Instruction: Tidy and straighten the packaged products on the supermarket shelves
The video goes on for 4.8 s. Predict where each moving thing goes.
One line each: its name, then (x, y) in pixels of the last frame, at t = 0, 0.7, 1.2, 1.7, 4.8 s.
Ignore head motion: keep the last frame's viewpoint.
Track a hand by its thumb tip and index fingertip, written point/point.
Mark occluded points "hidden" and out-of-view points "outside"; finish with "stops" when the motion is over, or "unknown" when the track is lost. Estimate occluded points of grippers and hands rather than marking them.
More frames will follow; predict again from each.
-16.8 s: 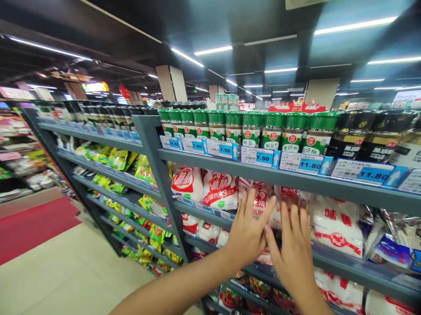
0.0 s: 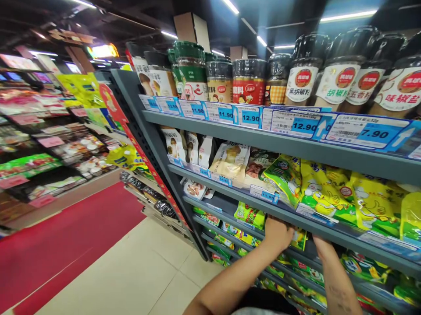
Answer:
small green and yellow seasoning packet: (298, 238) (315, 243) (304, 242) stops

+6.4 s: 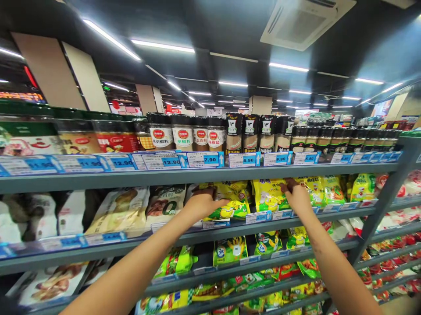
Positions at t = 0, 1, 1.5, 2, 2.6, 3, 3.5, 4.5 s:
yellow and green chicken seasoning bag: (228, 200) (223, 200) (231, 201) (237, 201) (237, 200) (238, 198) (245, 196) (237, 191)
large yellow chicken bouillon bag: (271, 195) (289, 248) (315, 253) (340, 259) (334, 257) (337, 260) (357, 242) (277, 191)
left hand: (229, 199)/(217, 195) (232, 228)/(230, 222) unknown
right hand: (284, 186)/(285, 183) (291, 268)/(294, 251) unknown

